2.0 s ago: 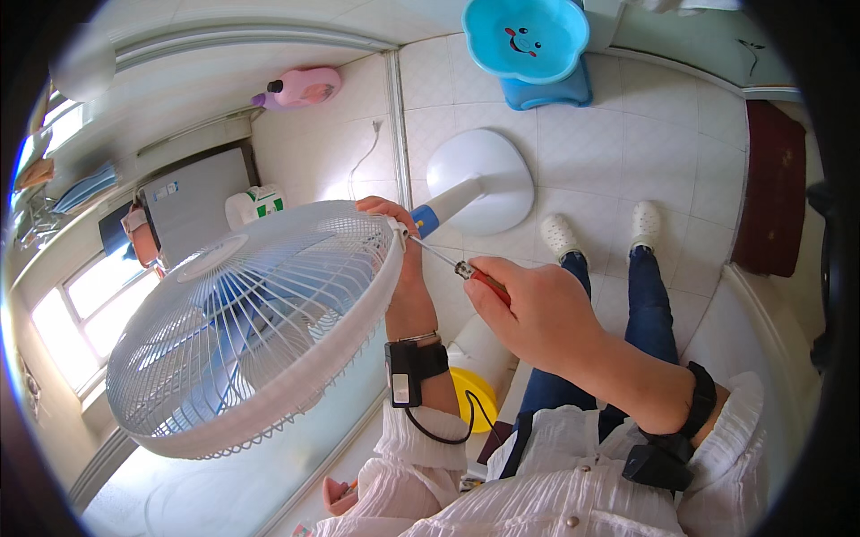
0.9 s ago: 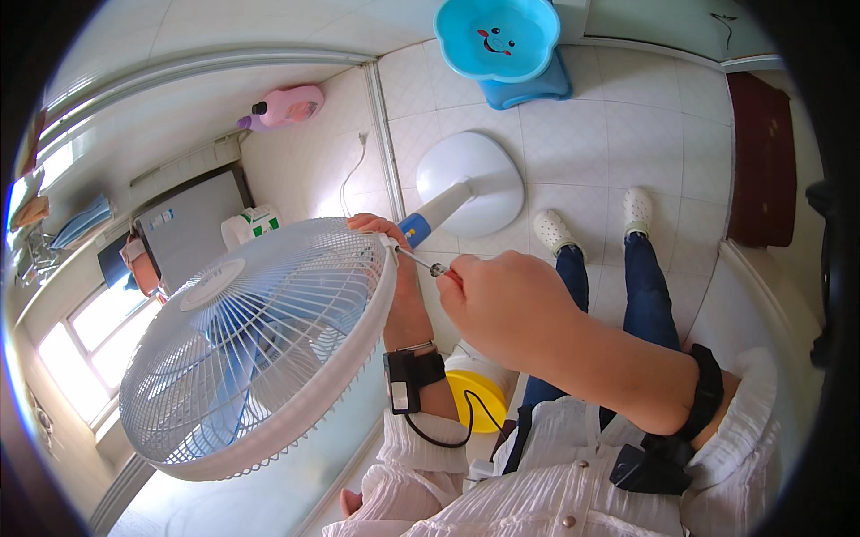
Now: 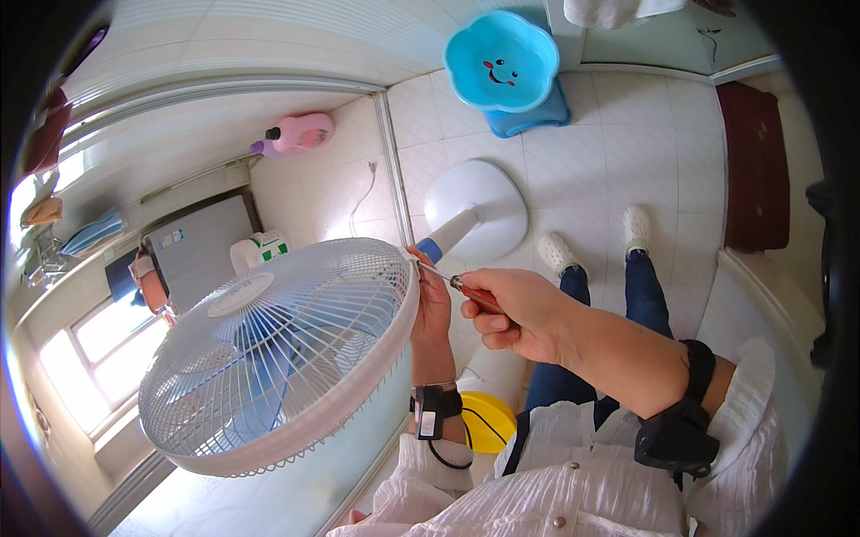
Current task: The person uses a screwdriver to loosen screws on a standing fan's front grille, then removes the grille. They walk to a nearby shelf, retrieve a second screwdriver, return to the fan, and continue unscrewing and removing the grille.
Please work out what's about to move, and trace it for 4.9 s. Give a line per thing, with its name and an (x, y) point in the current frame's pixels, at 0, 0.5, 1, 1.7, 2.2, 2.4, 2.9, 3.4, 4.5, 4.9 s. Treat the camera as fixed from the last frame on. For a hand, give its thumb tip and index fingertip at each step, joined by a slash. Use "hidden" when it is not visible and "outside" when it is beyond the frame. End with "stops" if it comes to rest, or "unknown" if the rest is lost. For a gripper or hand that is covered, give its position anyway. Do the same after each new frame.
red-handled screwdriver: (464, 287) (454, 293) (451, 292) (452, 297) (438, 283) (432, 284) (433, 273) (452, 270) (470, 301) (501, 459)
left hand: (396, 272)/(400, 251) (400, 280)/(400, 254) (403, 278)/(405, 250) (380, 282)/(393, 252) (394, 278)/(407, 256) (395, 277)/(406, 255) (389, 277)/(400, 253) (387, 279)/(401, 254) (408, 301)/(425, 277) (506, 416)/(524, 393)
right hand: (468, 279)/(468, 294) (461, 284)/(463, 300) (459, 281)/(453, 298) (462, 286)/(458, 301) (451, 284)/(458, 300) (450, 294)/(453, 286) (439, 267)/(430, 281) (440, 280)/(465, 299) (508, 293)/(510, 277) (554, 425)/(526, 393)

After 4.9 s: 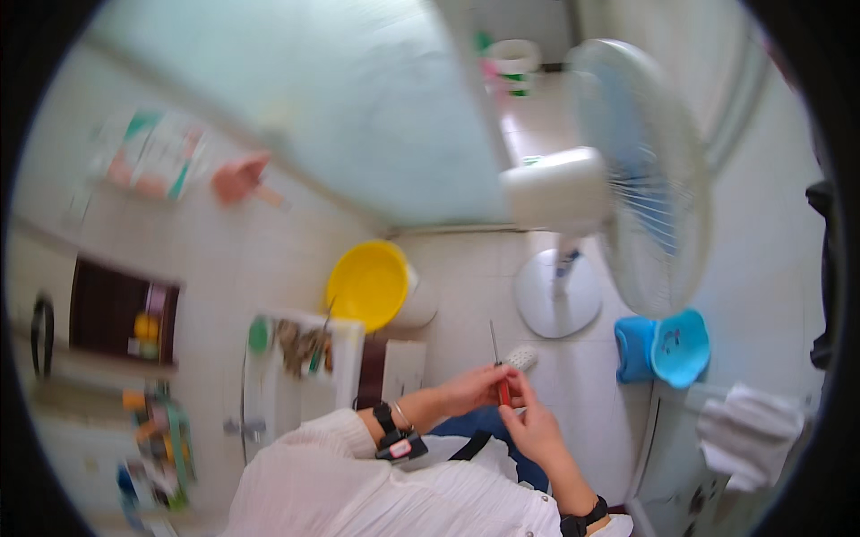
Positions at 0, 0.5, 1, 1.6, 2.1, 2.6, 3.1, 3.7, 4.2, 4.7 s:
red-handled screwdriver: (501, 376) (328, 365) (336, 351) (338, 355) (338, 355) (338, 355) hidden hidden hidden hidden
long green-handled screwdriver: hidden (317, 346) (317, 346) (320, 345) (294, 341) (474, 376) (631, 421) (673, 403) (674, 399) (677, 397)
left hand: (505, 363)/(517, 373) (344, 365)/(337, 355) (337, 345)/(330, 341) (334, 349)/(327, 344) (300, 338)/(310, 344) (460, 369)/(483, 375) (549, 281)/(568, 304) (611, 244)/(625, 250) stops
right hand: (512, 406)/(527, 378) (547, 429)/(551, 416) (563, 438)/(567, 425) (563, 434)/(567, 421) (559, 431)/(562, 419) (521, 404)/(520, 389) (578, 413)/(576, 403) (604, 378)/(601, 367) (602, 377)/(604, 365) (606, 374)/(610, 364)

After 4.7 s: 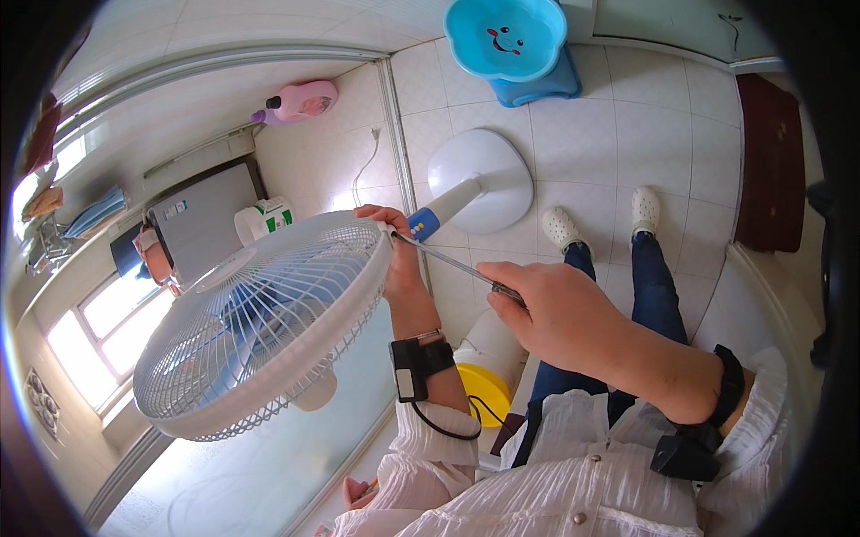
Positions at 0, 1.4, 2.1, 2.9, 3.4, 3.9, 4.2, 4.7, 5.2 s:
long green-handled screwdriver: (489, 282) (487, 295) (460, 263) (442, 267) (462, 271) (461, 272) (463, 272) (447, 265) (455, 270)
right hand: (500, 298)/(491, 272) (496, 314)/(485, 292) (476, 284)/(470, 280) (486, 309)/(477, 276) (477, 275)/(465, 277) (472, 293)/(473, 275) (474, 291)/(477, 282) (497, 331)/(480, 290) (471, 295)/(459, 264)

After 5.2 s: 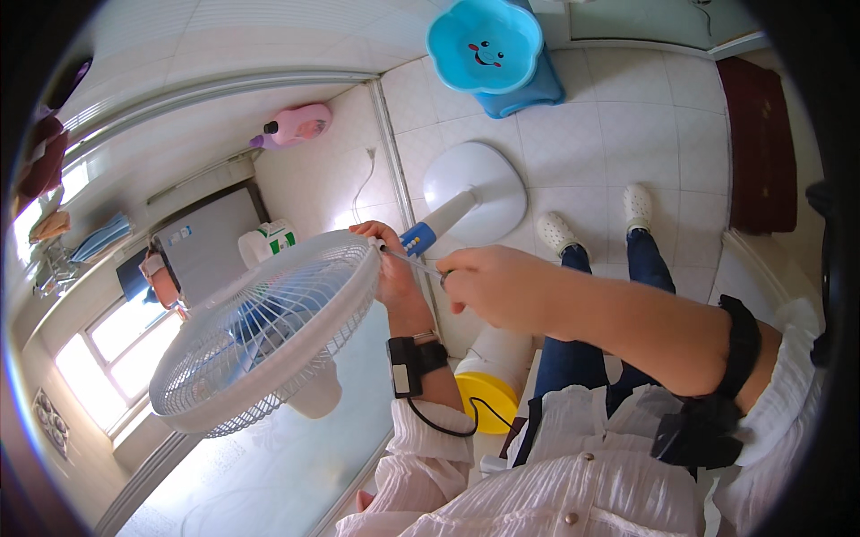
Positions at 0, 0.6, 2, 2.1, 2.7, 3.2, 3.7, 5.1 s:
long green-handled screwdriver: (441, 275) (450, 271) (492, 289) (487, 291) (461, 292) (446, 291) (450, 292) (466, 302)
right hand: (456, 297)/(446, 270) (450, 296)/(458, 302) (498, 304)/(497, 284) (489, 305)/(488, 288) (470, 303)/(465, 312) (449, 301)/(441, 317) (468, 326)/(465, 299) (471, 309)/(451, 311)

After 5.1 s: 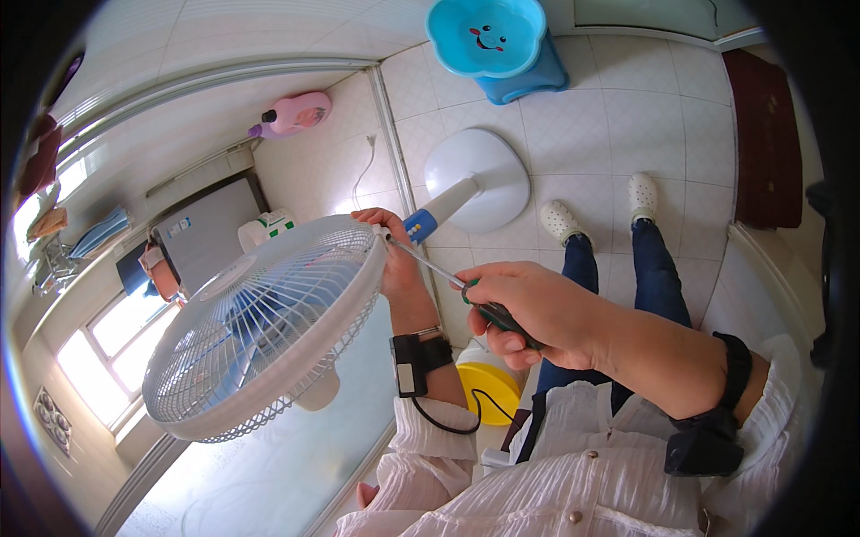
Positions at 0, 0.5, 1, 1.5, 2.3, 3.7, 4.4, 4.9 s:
long green-handled screwdriver: (470, 291) (485, 269) (494, 272) (491, 263) (487, 268) (817, 286) hidden hidden
left hand: (342, 238)/(347, 218) (344, 238)/(348, 218) (345, 238)/(348, 218) (345, 240)/(351, 221) (345, 239)/(349, 220) (510, 246)/(512, 246) (638, 87)/(626, 105) unknown
right hand: (476, 300)/(455, 301) (493, 257)/(490, 272) (503, 266)/(483, 274) (495, 257)/(498, 272) (506, 281)/(485, 256) (816, 316)/(810, 277) unknown

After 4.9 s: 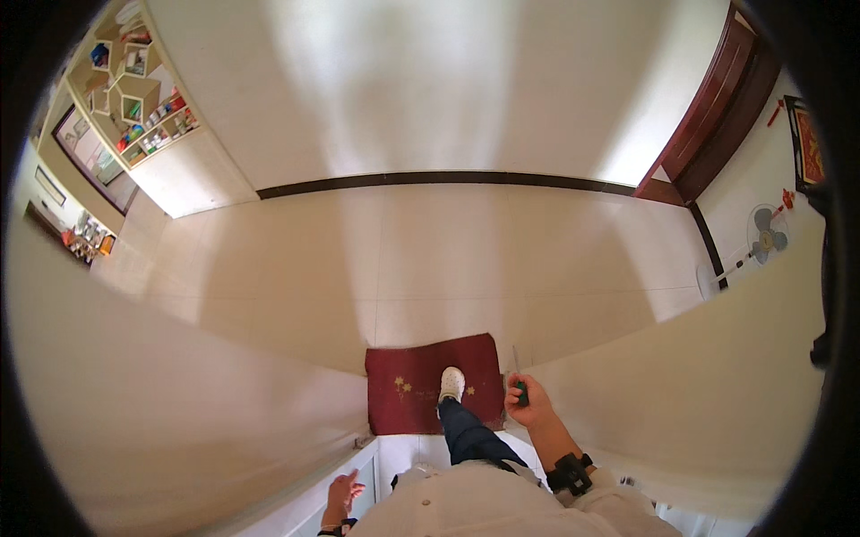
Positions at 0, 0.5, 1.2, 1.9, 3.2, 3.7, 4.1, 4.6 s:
long green-handled screwdriver: (520, 383) (516, 262) (642, 279) (704, 280) (768, 342) (770, 407) (767, 442) (769, 472)
left hand: (353, 471)/(354, 480) (328, 403)/(330, 414) (427, 192)/(422, 203) (571, 175)/(562, 175) (735, 273)/(730, 272) (756, 339)/(752, 339) (750, 355)/(748, 353) (770, 407)/(767, 407)
right hand: (518, 373)/(516, 376) (514, 257)/(513, 261) (639, 276)/(635, 274) (706, 279)/(704, 277) (767, 340)/(767, 338) (770, 406)/(771, 404) (767, 442)/(767, 439) (768, 473)/(770, 471)

